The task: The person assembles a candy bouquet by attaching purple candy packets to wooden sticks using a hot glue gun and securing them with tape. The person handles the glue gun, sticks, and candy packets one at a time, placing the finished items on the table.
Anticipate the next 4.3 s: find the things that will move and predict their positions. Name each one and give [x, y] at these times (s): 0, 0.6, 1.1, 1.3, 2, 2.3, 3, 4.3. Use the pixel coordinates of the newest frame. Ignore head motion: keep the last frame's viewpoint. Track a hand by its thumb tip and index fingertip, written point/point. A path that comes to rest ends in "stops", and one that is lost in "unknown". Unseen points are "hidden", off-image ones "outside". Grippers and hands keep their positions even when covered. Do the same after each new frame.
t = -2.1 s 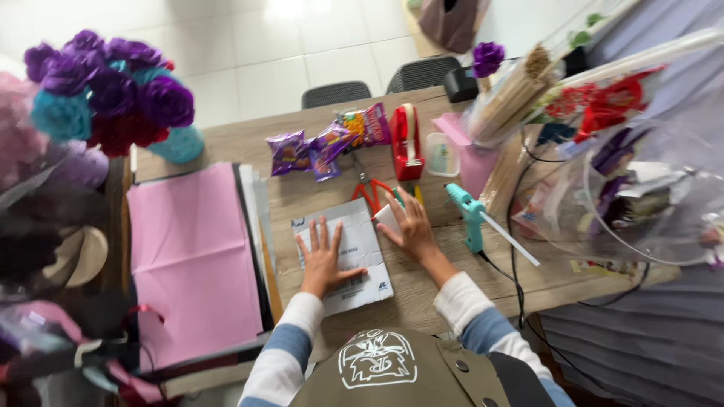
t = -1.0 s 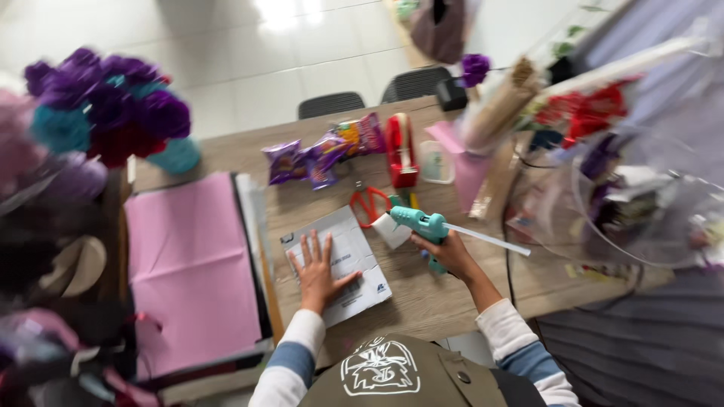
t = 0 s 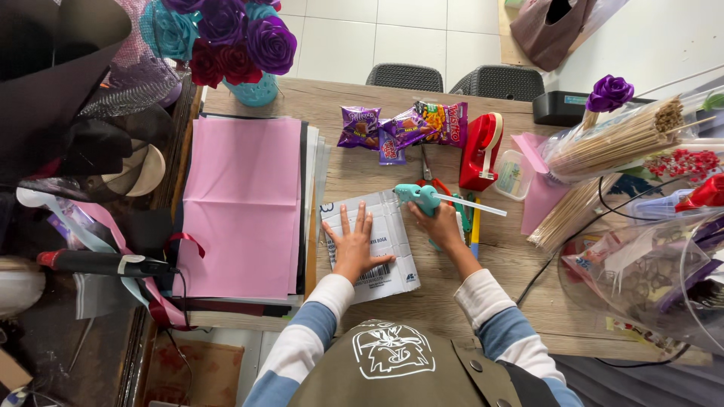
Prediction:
teal hot glue gun: [421, 198] [423, 204] [428, 226] [433, 237] [436, 251] [435, 248] [446, 272] [513, 236]
printed cardboard piece: [370, 245] [370, 245] [370, 245] [370, 245] [370, 245] [370, 245] [370, 245] [366, 231]
left hand: [394, 259]/[370, 214] [396, 258]/[371, 214] [396, 259]/[371, 214] [396, 259]/[371, 215] [391, 246]/[367, 202] [391, 246]/[367, 201] [390, 247]/[367, 203] [397, 242]/[377, 205]
right hand: [407, 208]/[421, 215] [409, 212]/[424, 219] [417, 235]/[433, 248] [422, 247]/[438, 260] [425, 261]/[437, 265] [424, 259]/[436, 264] [433, 280]/[448, 287] [473, 258]/[484, 257]

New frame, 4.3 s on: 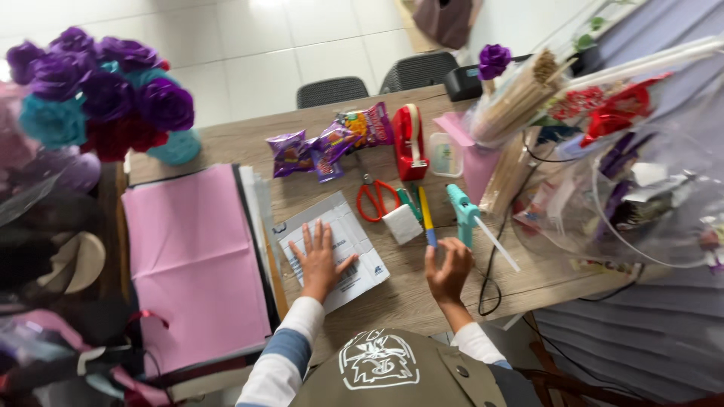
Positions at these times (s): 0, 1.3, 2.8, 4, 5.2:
printed cardboard piece: [331, 251] [314, 273] [292, 271] [316, 266] [318, 265]
white foam block: [402, 224] [338, 267] [309, 250] [316, 251] [322, 244]
left hand: [357, 255]/[329, 225] [314, 267]/[302, 276] [334, 297]/[321, 283] [323, 285]/[303, 270] [329, 265]/[321, 264]
right hand: [429, 247]/[439, 244] [358, 278]/[332, 252] [305, 264]/[322, 238] [354, 267]/[318, 252] [353, 259]/[326, 246]

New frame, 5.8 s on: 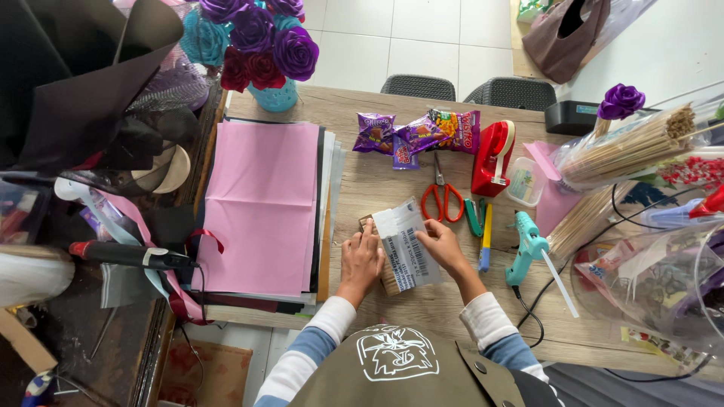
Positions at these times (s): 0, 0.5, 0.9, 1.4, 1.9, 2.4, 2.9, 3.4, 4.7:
printed cardboard piece: [403, 248] [389, 256] [387, 253] [393, 256] [420, 235] [433, 248] [438, 257] [443, 259] [440, 279]
white foam block: hidden hidden hidden hidden [422, 226] [435, 243] [438, 251] [445, 253] [444, 251]
left hand: [379, 248]/[376, 247] [380, 252]/[375, 243] [372, 253]/[363, 236] [379, 227]/[366, 228] [406, 240]/[397, 235] [419, 256]/[412, 246] [427, 265]/[431, 235] [428, 266]/[434, 238] [455, 277]/[448, 235]
right hand: [410, 236]/[411, 231] [383, 251]/[395, 222] [370, 252]/[383, 224] [385, 239]/[390, 219] [418, 248]/[427, 210] [423, 259]/[434, 232] [424, 268]/[431, 240] [430, 270]/[440, 244] [443, 277]/[448, 258]

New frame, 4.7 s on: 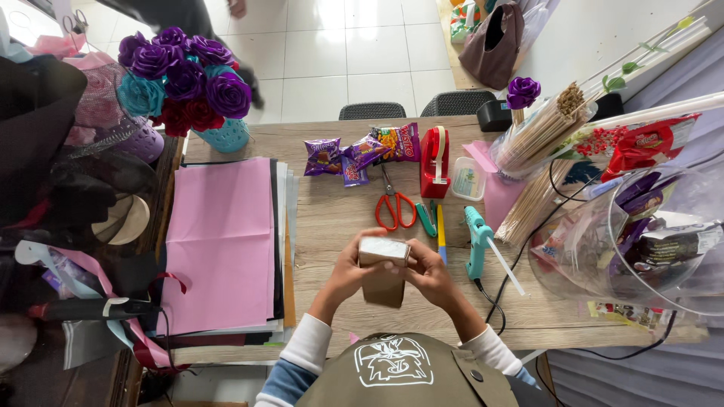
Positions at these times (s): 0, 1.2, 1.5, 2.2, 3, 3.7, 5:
printed cardboard piece: [384, 275] [386, 273] [389, 270] [367, 251] [336, 220] [329, 213] [318, 180]
white foam block: [384, 248] [387, 247] [391, 245] [352, 208] hidden hidden hidden
small puffy purple candy packet: [324, 156] [324, 156] [324, 156] [324, 156] [324, 156] [317, 148] [355, 172]
left hand: [396, 271]/[386, 233] [394, 260]/[384, 240] [396, 259]/[385, 236] [352, 220]/[347, 211] [352, 242]/[333, 215] [351, 237]/[325, 206] [360, 209]/[355, 186]
right hand: [386, 272]/[388, 253] [396, 264]/[399, 238] [399, 260]/[402, 238] [367, 242]/[375, 219] [327, 187]/[324, 178] [317, 180]/[323, 180] [378, 217]/[370, 195]

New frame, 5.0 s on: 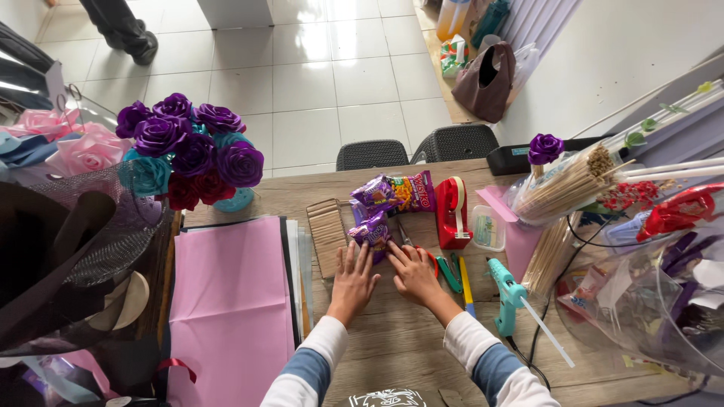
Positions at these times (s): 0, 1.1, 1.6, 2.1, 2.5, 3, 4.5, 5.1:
small puffy purple candy packet: [371, 232] [374, 250] [374, 250] [374, 250] [383, 241] [382, 262] [429, 324] [429, 324]
purple and black Twistko snack packet on a stick: [409, 192] [435, 212] [464, 243] [433, 205] [406, 191] [413, 190] stops
left hand: [382, 274]/[374, 249] [420, 290]/[405, 252] [444, 308]/[434, 265] [423, 264]/[427, 253] [385, 248]/[377, 230] [361, 253]/[365, 243] [516, 363]/[520, 340] [599, 218]/[607, 179]
right hand: [398, 278]/[387, 254] [444, 275]/[446, 236] [485, 263]/[504, 239] [420, 256]/[421, 253] [421, 224]/[418, 222] [420, 234]/[426, 229] [495, 389]/[494, 384] [631, 193]/[635, 190]

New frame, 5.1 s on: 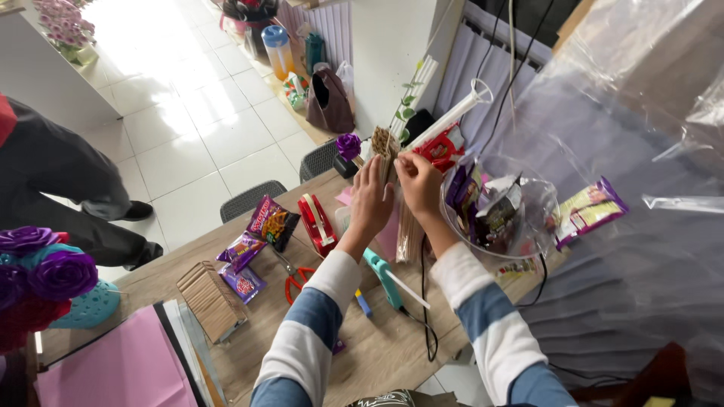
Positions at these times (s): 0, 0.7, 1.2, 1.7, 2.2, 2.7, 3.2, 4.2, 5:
teal hot glue gun: [382, 275] [382, 275] [382, 275] [375, 276] [367, 297] [369, 296] [370, 294] [374, 284] [376, 273]
thin wooden stick: hidden [388, 205] [328, 318] stops
left hand: [391, 187]/[380, 157] [376, 231]/[382, 213] [332, 345]/[334, 337] [324, 348]/[326, 343] stops
right hand: [396, 160]/[400, 157] [387, 201]/[382, 193] [374, 328]/[383, 323] [362, 287]/[371, 282] [369, 315]/[378, 311] [372, 310]/[383, 310] [375, 309]/[385, 309] [377, 300]/[385, 298] [369, 289]/[381, 282]

